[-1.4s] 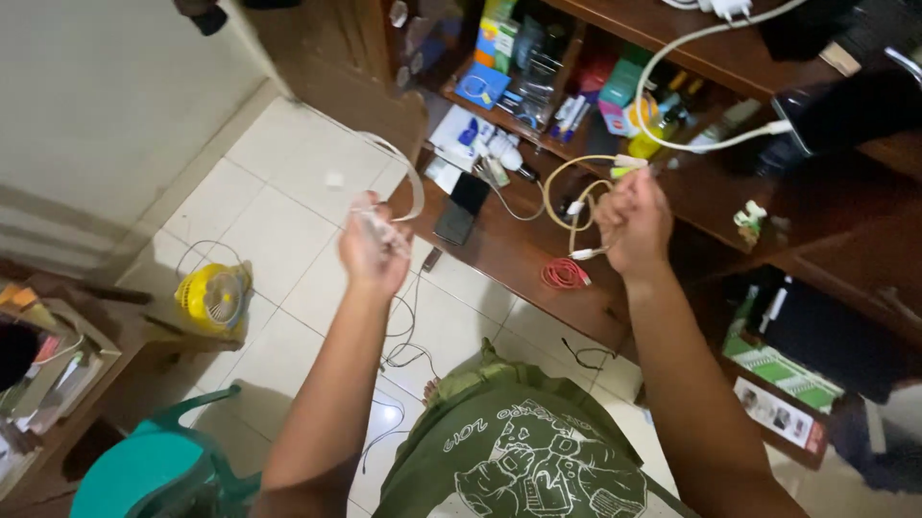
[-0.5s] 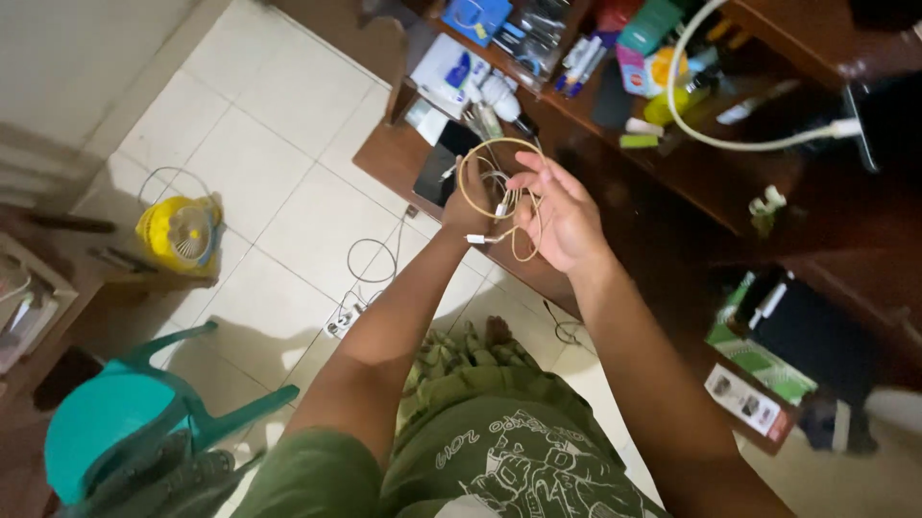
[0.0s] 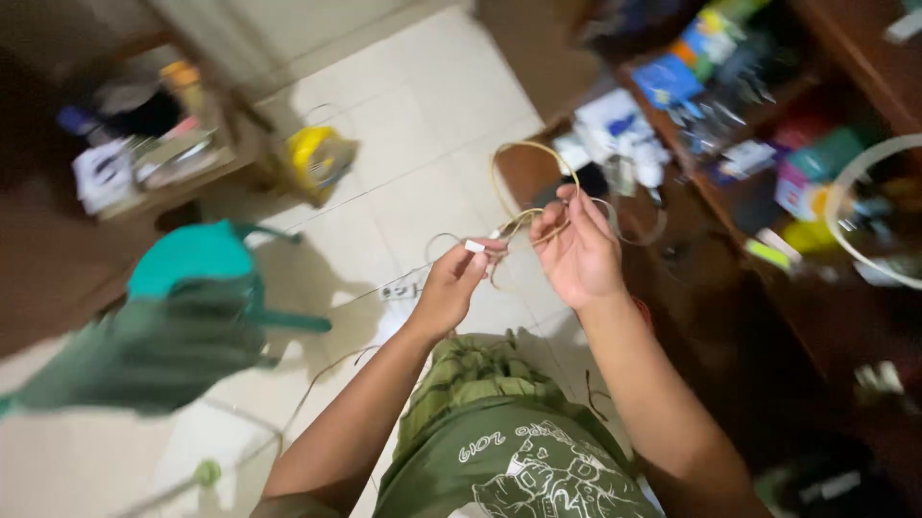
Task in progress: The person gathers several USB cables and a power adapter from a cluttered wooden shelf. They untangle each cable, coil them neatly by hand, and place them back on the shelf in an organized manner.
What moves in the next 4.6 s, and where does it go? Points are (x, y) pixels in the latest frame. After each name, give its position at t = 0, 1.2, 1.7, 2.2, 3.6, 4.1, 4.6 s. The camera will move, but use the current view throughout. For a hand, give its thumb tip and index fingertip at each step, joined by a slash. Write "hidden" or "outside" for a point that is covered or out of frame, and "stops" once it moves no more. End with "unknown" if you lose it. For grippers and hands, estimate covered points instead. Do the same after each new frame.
yellow USB cable: (530, 194) (121, 457) (165, 421) (170, 467) (229, 463) (253, 444) (241, 391)
left hand: (487, 261)/(501, 244) (55, 486)/(54, 464) (133, 502)/(128, 485) (114, 509)/(152, 477) (199, 473)/(208, 470) (197, 466)/(174, 440) (166, 394)/(176, 423)
right hand: (579, 199)/(563, 193) (256, 404)/(234, 362) (206, 380)/(216, 393) (182, 413)/(174, 413) (221, 451)/(173, 445) (238, 397)/(251, 401) (244, 386)/(244, 368)

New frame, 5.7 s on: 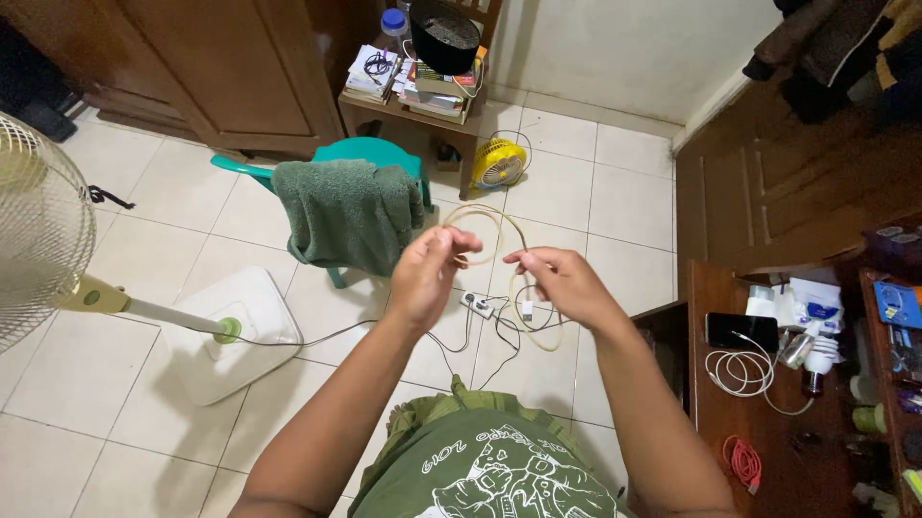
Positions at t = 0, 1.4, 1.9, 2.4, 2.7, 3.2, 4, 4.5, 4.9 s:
yellow USB cable: (501, 252) (527, 252) (551, 220) (542, 231) (525, 256) (490, 263) (538, 249) (513, 234) (492, 264)
left hand: (442, 233)/(458, 244) (501, 271)/(489, 253) (401, 275)/(414, 255) (502, 274)/(493, 264) (465, 256)/(484, 263) (484, 255)/(485, 240) (459, 266)/(459, 269) (498, 264)/(495, 259) (476, 264)/(465, 269)
right hand: (525, 259)/(507, 264) (534, 236)/(515, 248) (568, 213)/(558, 205) (548, 223)/(533, 215) (546, 245)/(535, 238) (521, 274)/(501, 253) (559, 229)/(548, 245) (542, 238)/(526, 244) (502, 278)/(540, 206)

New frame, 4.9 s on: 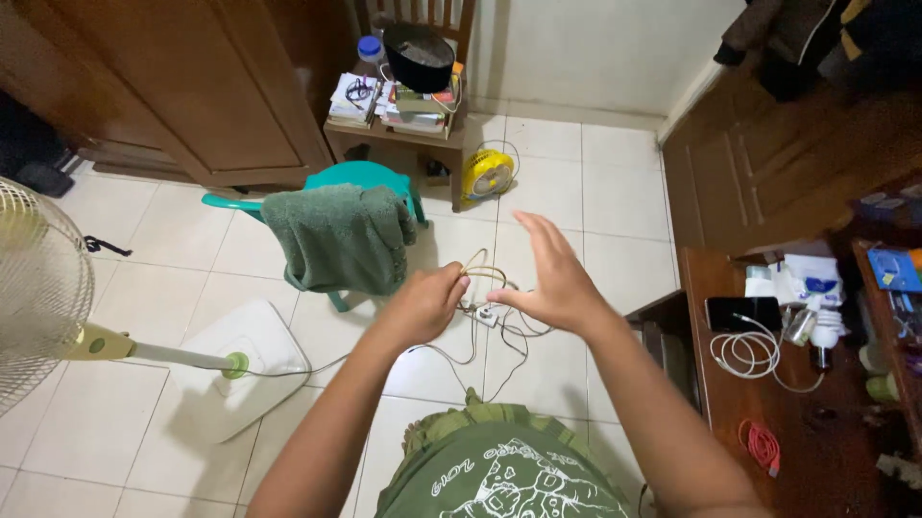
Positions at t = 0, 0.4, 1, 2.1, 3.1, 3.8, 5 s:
yellow USB cable: (484, 279) (486, 279) (512, 236) (629, 404) (697, 387) (740, 399) (786, 406)
red USB cable: (761, 446) (761, 446) (761, 446) (761, 446) (761, 446) (761, 446) (808, 472)
left hand: (468, 281)/(458, 287) (474, 269)/(471, 269) (483, 270)/(483, 254) (623, 391)/(633, 374) (707, 371)/(704, 365) (761, 374)/(759, 372) (799, 420)/(809, 414)
right hand: (494, 292)/(523, 218) (497, 261)/(499, 279) (548, 233)/(530, 250) (652, 437)/(643, 426) (713, 405)/(726, 399) (757, 413)/(784, 411) (821, 490)/(851, 498)

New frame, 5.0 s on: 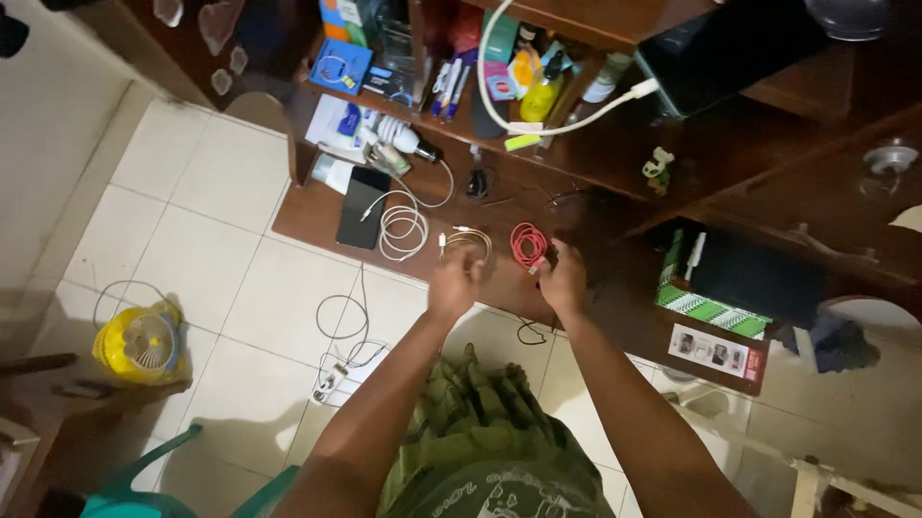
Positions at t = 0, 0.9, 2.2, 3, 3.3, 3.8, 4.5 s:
yellow USB cable: (467, 246) (446, 260) stops
white USB cable: (402, 230) (386, 226) outside outside outside outside outside
left hand: (476, 263)/(474, 248) (381, 256)/(371, 248) outside outside outside outside outside
right hand: (541, 258)/(553, 238) (393, 223)/(393, 211) (266, 341)/(253, 351) (254, 418)/(230, 379) outside outside outside

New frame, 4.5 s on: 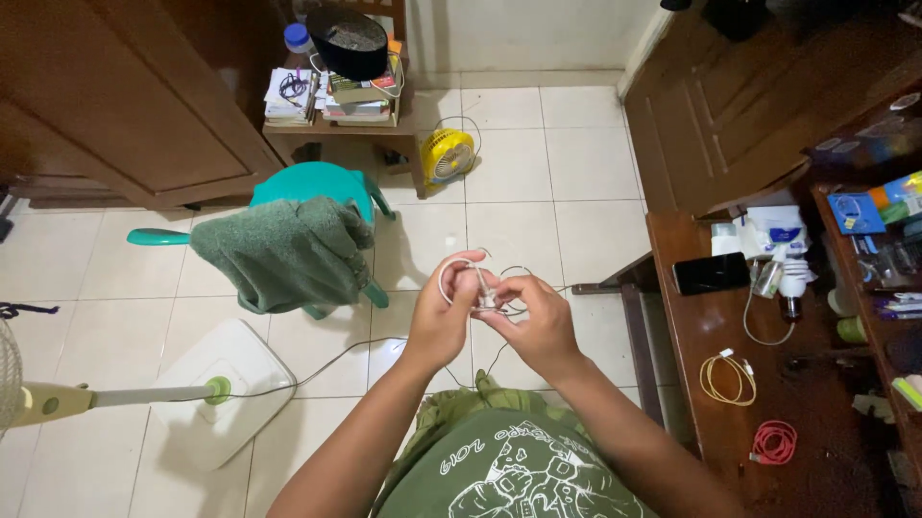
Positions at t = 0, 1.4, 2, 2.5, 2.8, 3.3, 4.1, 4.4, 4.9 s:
white USB cable: (468, 283) (523, 321) (526, 298) (522, 285) (527, 309) (539, 308) (551, 326) (549, 325) (549, 306)
left hand: (474, 280)/(483, 258) (524, 317)/(531, 300) (510, 277)/(518, 289) (501, 277)/(515, 271) (511, 289)/(528, 287) (502, 287)/(523, 282) (531, 320)/(554, 307) (541, 312)/(536, 307) (511, 286)/(529, 301)
right hand: (482, 316)/(503, 286) (535, 320)/(533, 314) (547, 291)/(543, 311) (542, 279)/(534, 299) (543, 290)/(544, 307) (555, 355)/(562, 323) (563, 353)/(569, 341) (553, 333)/(552, 329) (574, 344)/(565, 308)

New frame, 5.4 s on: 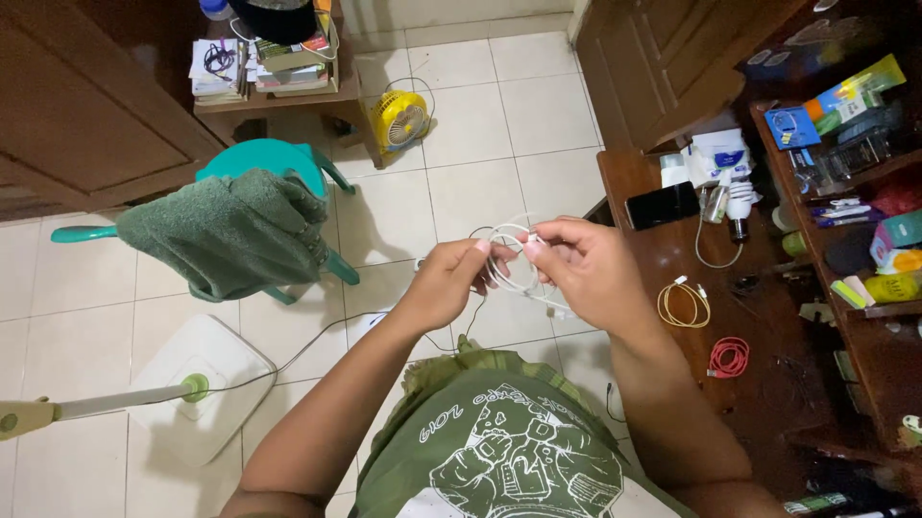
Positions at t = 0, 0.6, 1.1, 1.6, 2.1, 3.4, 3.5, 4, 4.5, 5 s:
white USB cable: (514, 259) (494, 276) (491, 239) (497, 248) (499, 268) (471, 251) (464, 249) (475, 281) (471, 270) (416, 244)
left hand: (484, 239)/(509, 249) (501, 261)/(510, 235) (472, 219)/(473, 213) (486, 226)/(488, 227) (499, 250)/(493, 250) (450, 230)/(458, 234) (446, 235)/(458, 241) (475, 258)/(471, 254) (457, 252)/(459, 262) (381, 225)/(395, 243)
right hand: (531, 246)/(524, 239) (506, 250)/(493, 259) (505, 243)/(495, 251) (500, 252)/(496, 257) (508, 265)/(514, 276) (479, 256)/(478, 257) (478, 255)/(472, 252) (479, 266)/(483, 275) (478, 256)/(481, 271) (532, 245)/(532, 242)

